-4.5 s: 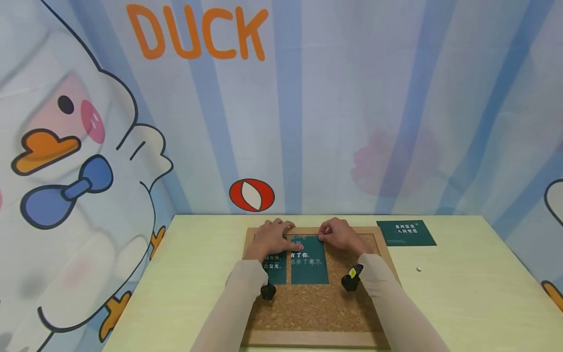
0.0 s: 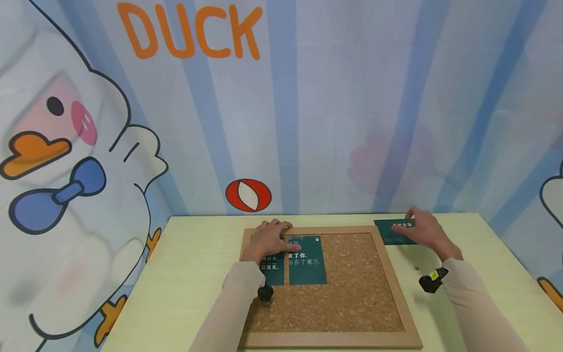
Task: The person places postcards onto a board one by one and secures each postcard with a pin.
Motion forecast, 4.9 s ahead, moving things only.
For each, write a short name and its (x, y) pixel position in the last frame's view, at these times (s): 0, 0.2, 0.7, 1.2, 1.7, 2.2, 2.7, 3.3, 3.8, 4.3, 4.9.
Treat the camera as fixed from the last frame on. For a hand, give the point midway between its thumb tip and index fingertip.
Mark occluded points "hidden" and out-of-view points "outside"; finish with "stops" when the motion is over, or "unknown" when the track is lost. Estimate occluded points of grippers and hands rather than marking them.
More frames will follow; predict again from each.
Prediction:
green landscape postcard with two lines of white text: (401, 232) (403, 231) (405, 235) (408, 233) (416, 235) (420, 234) (422, 237) (411, 236) (386, 259) (368, 282) (364, 292)
right hand: (389, 221) (400, 227) (412, 234) (416, 233) (418, 232) (419, 233) (420, 232) (412, 236) (388, 254) (369, 275) (368, 286)

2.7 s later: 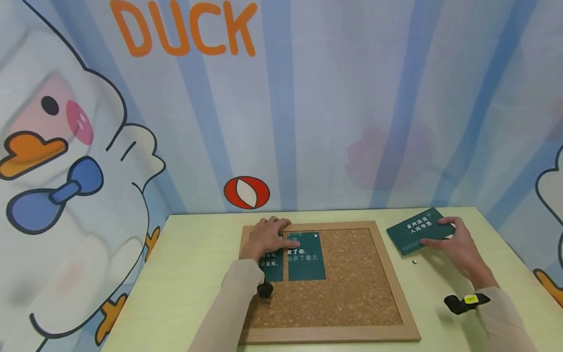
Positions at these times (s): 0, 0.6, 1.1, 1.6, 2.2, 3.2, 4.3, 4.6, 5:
green landscape postcard with two lines of white text: (420, 231) (409, 231) (384, 254) (366, 276) (362, 287) (363, 297) stops
right hand: (418, 226) (409, 230) (385, 249) (367, 270) (366, 280) (371, 293) (363, 294) (364, 295) (391, 258)

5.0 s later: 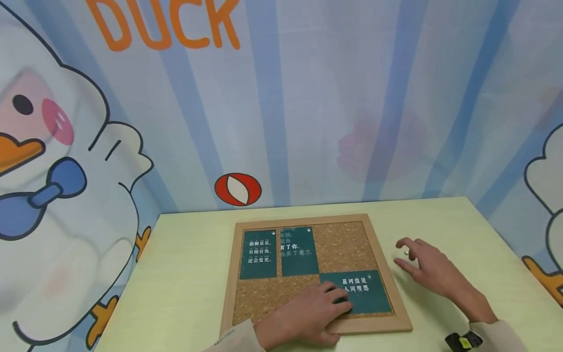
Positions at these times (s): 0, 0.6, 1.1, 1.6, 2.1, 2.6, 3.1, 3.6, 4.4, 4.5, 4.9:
small silver thumbtack: (406, 253) (406, 254) (401, 255) (379, 268) (376, 270) stops
right hand: (383, 250) (391, 249) (390, 251) (370, 263) (365, 263) (364, 265) (364, 263) stops

